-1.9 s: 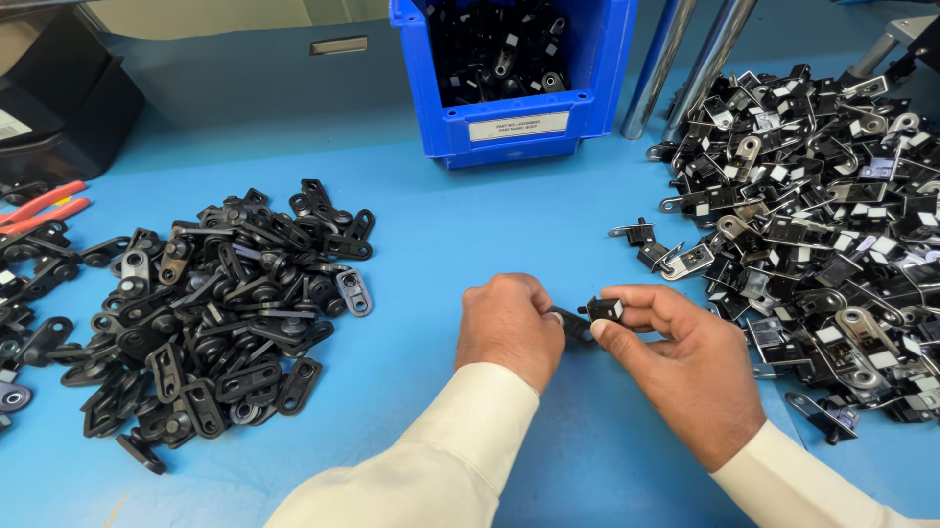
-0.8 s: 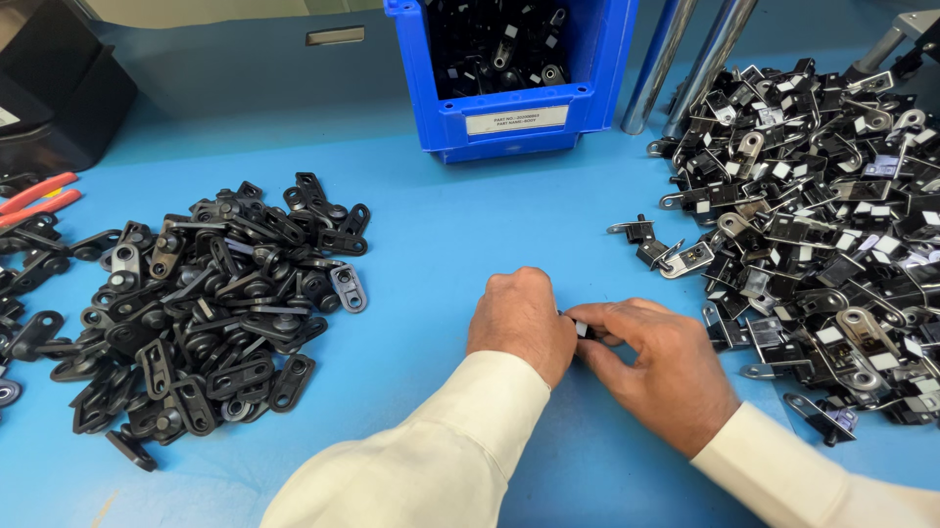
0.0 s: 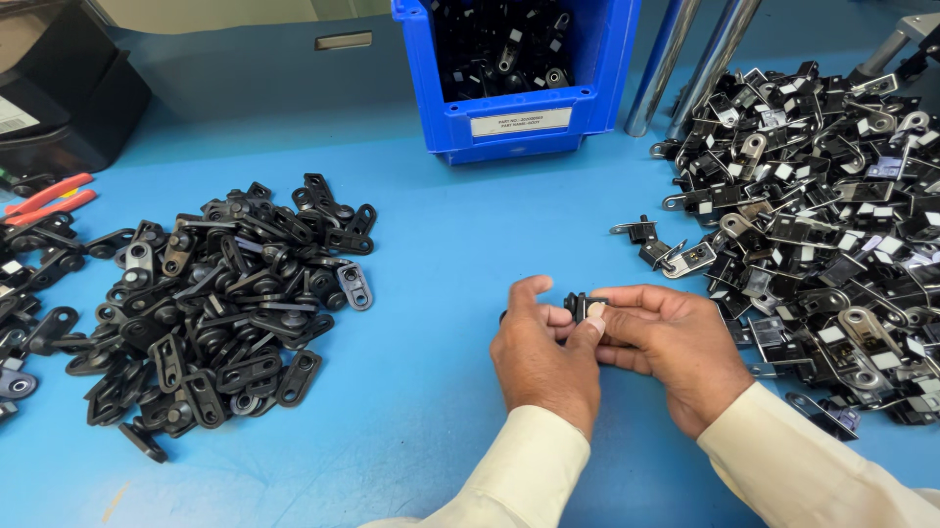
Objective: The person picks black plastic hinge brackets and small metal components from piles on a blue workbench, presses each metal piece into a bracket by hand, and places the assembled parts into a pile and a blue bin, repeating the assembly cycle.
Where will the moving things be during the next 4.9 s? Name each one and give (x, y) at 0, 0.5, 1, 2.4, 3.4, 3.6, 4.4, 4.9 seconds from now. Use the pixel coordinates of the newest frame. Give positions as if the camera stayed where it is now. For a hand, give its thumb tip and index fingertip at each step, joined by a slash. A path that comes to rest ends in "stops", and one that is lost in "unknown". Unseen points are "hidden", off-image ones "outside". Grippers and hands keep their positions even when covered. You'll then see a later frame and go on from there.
black oval plastic bracket: (571, 308) (574, 315) (572, 323) (587, 326) (559, 316) (561, 311) (567, 304) (605, 320)
metal angle piece with white pad: (592, 308) (588, 309) (585, 314) (587, 329) (559, 316) (561, 311) (565, 304) (608, 319)
left hand: (589, 325)/(557, 286) (570, 321)/(545, 306) (585, 347)/(559, 305) (588, 343)/(582, 308) (566, 325)/(540, 302) (570, 322)/(541, 298) (583, 307)/(540, 300) (595, 321)/(594, 323)
right hand: (605, 313)/(595, 304) (601, 310)/(596, 307) (587, 319)/(587, 313) (618, 344)/(612, 332) (593, 348)/(596, 340) (600, 340)/(595, 341) (611, 322)/(597, 330) (632, 314)/(627, 324)

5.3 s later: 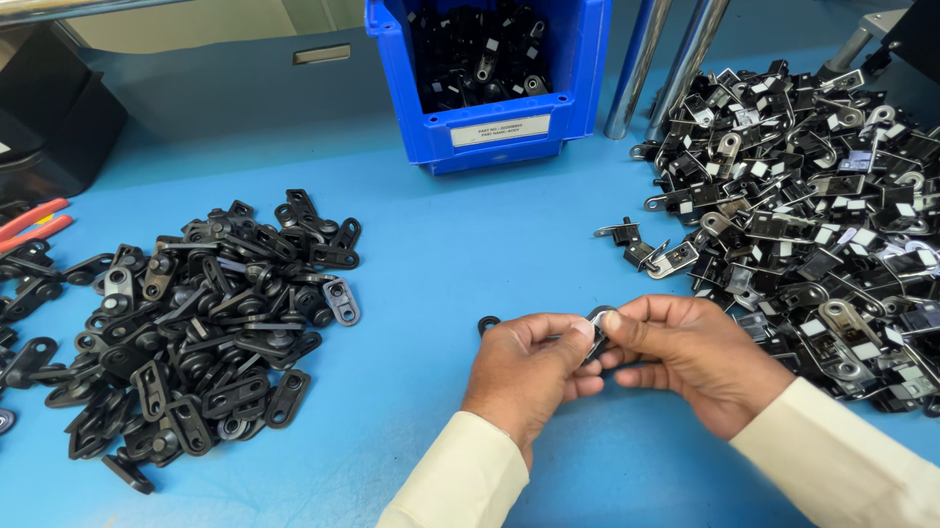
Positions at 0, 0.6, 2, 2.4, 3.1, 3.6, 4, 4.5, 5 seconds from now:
black oval plastic bracket: (596, 329) (592, 317) (572, 311) (601, 317) (594, 311) (595, 312) (590, 308) (576, 309) (577, 308)
metal angle piece with white pad: (596, 329) (592, 314) (572, 308) (600, 316) (594, 310) (595, 310) (590, 306) (579, 309) (580, 309)
left hand: (582, 328)/(589, 332) (581, 317)/(586, 323) (563, 300)/(568, 321) (585, 322)/(574, 313) (594, 316)/(588, 323) (598, 320)/(586, 326) (597, 311)/(587, 324) (572, 288)/(583, 320) (575, 286)/(580, 319)
right hand: (615, 321)/(608, 334) (622, 318)/(610, 322) (630, 320)/(613, 305) (627, 309)/(613, 297) (626, 308)/(611, 287) (622, 337)/(615, 321) (612, 344)/(622, 302) (628, 344)/(625, 310) (621, 341)/(615, 310)

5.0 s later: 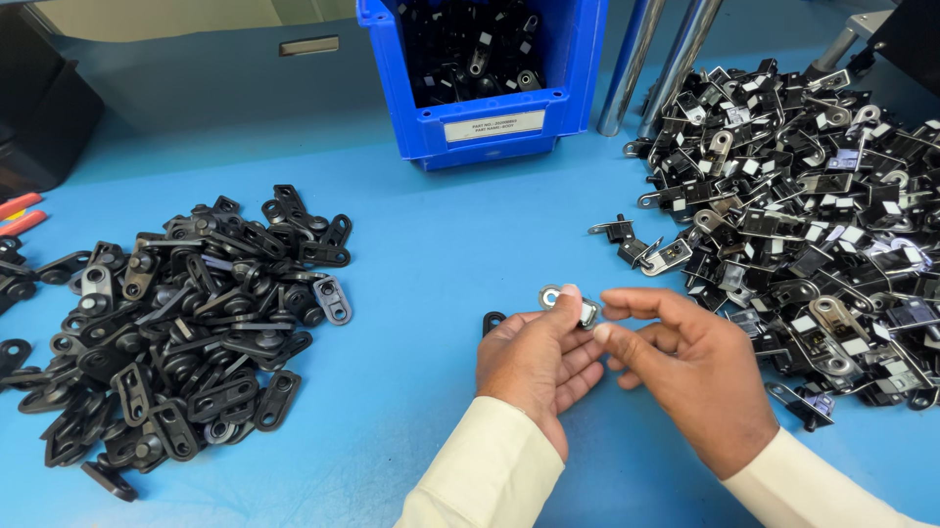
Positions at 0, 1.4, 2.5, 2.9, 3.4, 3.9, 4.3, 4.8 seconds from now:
black oval plastic bracket: (492, 324) (512, 330) (500, 316) (516, 337) (538, 331) (538, 325) (539, 321) (548, 327)
metal angle piece with white pad: (615, 229) (615, 221) (543, 297) (554, 298) (556, 323) (566, 325) (559, 315) (557, 315)
left hand: (569, 283)/(573, 316) (514, 357)/(494, 290) (498, 317)/(497, 303) (499, 319)/(492, 318) (523, 331)/(525, 340) (544, 352)/(539, 335) (556, 338)/(530, 315) (539, 343)/(533, 316)
right hand: (613, 338)/(607, 307) (617, 235)/(613, 201) (548, 317)/(516, 272) (561, 322)/(564, 275) (558, 343)/(562, 306) (564, 339)/(557, 312) (575, 321)/(564, 312) (569, 312)/(566, 311)

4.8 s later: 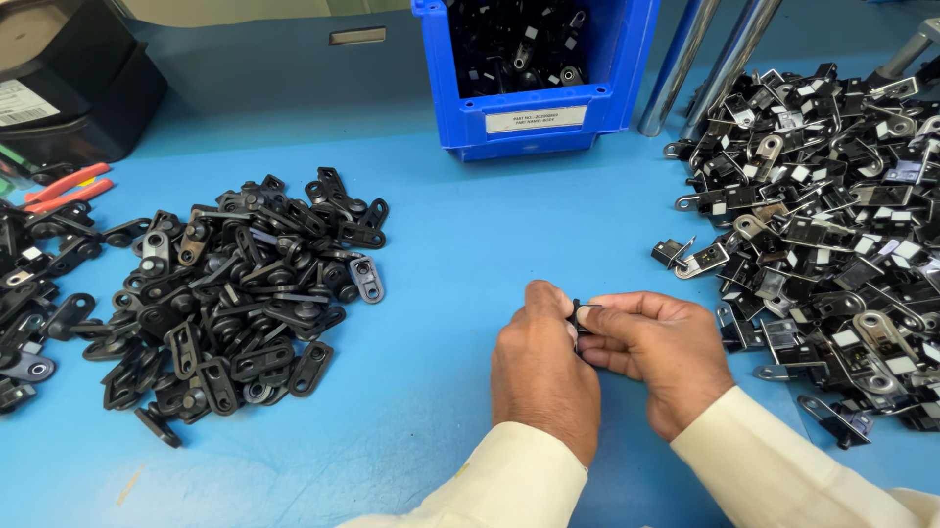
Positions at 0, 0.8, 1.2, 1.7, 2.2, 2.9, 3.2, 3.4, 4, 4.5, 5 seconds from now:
black oval plastic bracket: (574, 323) (587, 334) (577, 333) (579, 324) (573, 323) (563, 315) (566, 324) (569, 327) (567, 309) (554, 307) (579, 319)
metal angle piece with white pad: (583, 314) (590, 334) (579, 333) (578, 323) (573, 324) (563, 315) (564, 324) (571, 327) (568, 309) (557, 307) (581, 316)
left hand: (562, 339)/(558, 313) (597, 351)/(578, 313) (574, 345)/(559, 320) (578, 343)/(569, 305) (571, 332)/(558, 275) (566, 321)/(543, 302) (579, 327)/(542, 307) (572, 304)/(568, 304) (574, 300)/(556, 302) (570, 298)/(550, 299) (552, 301)/(561, 314)
right hand: (595, 311)/(592, 310) (606, 316)/(602, 341) (604, 325)/(594, 337) (593, 341)/(585, 356) (594, 351)/(596, 338) (599, 335)/(585, 330) (601, 330)/(590, 336) (606, 326)/(595, 335) (609, 322)/(601, 292) (597, 330)/(594, 293) (606, 310)/(586, 301)

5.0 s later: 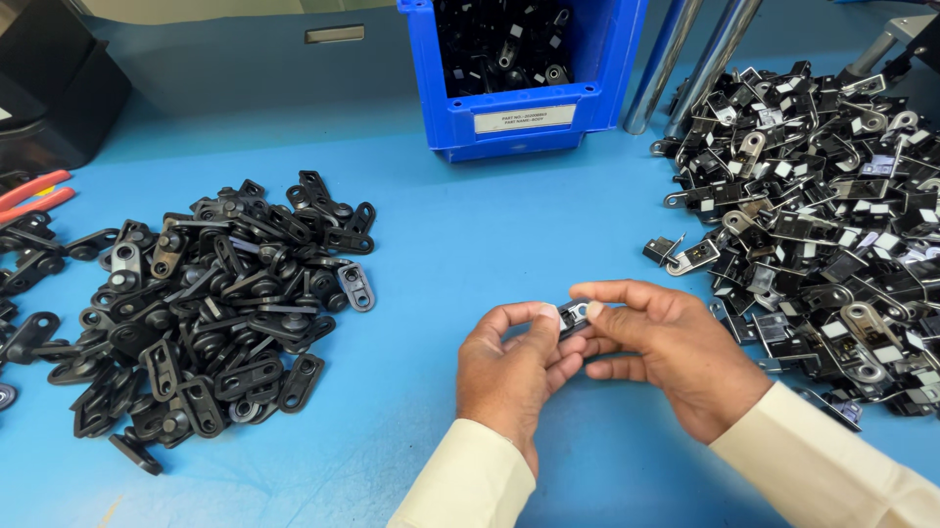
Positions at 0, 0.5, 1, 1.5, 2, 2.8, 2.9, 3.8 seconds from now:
black oval plastic bracket: hidden hidden hidden hidden hidden (487, 269) (507, 305) (502, 342)
metal angle piece with white pad: (660, 249) (660, 249) (660, 249) (660, 249) (628, 259) (583, 272) (574, 291) (630, 335)
left hand: (545, 301)/(554, 314) (526, 288)/(550, 308) (550, 328)/(542, 314) (537, 326)/(539, 329) (379, 274)/(392, 270) (473, 259)/(469, 243) (487, 293)/(493, 289) (509, 336)/(502, 317)
right hand: (597, 308)/(577, 300) (599, 305)/(579, 308) (587, 325)/(578, 310) (589, 310)/(577, 311) (585, 185)/(580, 181) (574, 298)/(574, 250) (576, 314)/(569, 278) (631, 355)/(635, 317)

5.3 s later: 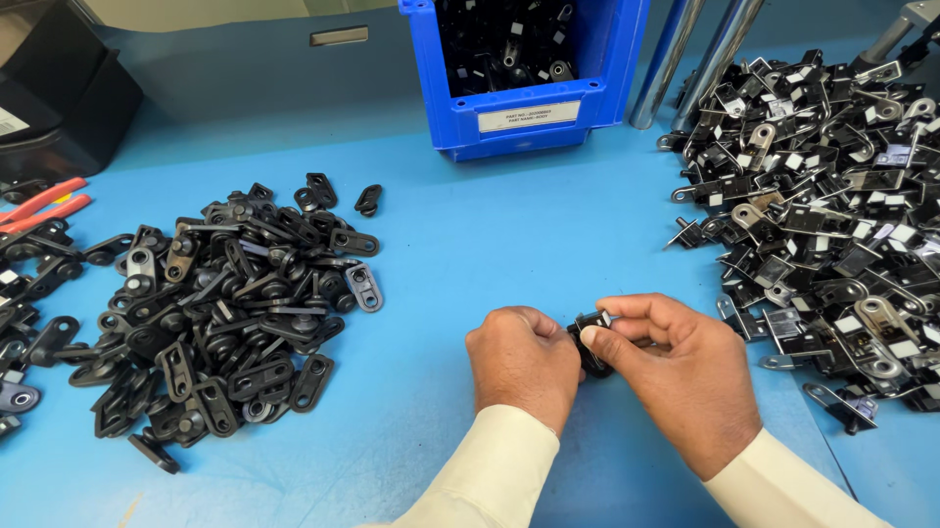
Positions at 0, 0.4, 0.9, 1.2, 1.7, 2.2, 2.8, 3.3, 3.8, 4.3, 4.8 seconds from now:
black oval plastic bracket: (586, 352) (580, 362) (571, 343) (565, 331) (573, 347) (560, 332) (574, 335) (563, 316) (553, 305) (551, 316) (575, 307)
metal angle piece with white pad: (592, 323) (589, 345) (594, 322) (580, 329) (578, 336) (566, 332) (576, 336) (564, 316) (552, 305) (551, 316) (579, 308)
left hand: (557, 331)/(562, 340) (549, 334)/(562, 347) (567, 346)/(566, 339) (570, 347)/(554, 312) (561, 368)/(554, 342) (572, 349)/(558, 311) (570, 347)/(568, 314) (569, 331)/(552, 299) (562, 311)/(524, 298) (568, 322)/(530, 299) (582, 302)/(565, 294)
right hand: (593, 341)/(598, 312) (592, 363)/(591, 323) (594, 332)/(591, 324) (595, 325)/(585, 325) (590, 324)/(584, 324) (613, 310)/(600, 332) (595, 339)/(594, 344) (588, 337)/(578, 350) (588, 336)/(574, 340) (585, 326)/(572, 336) (606, 313)/(595, 324)

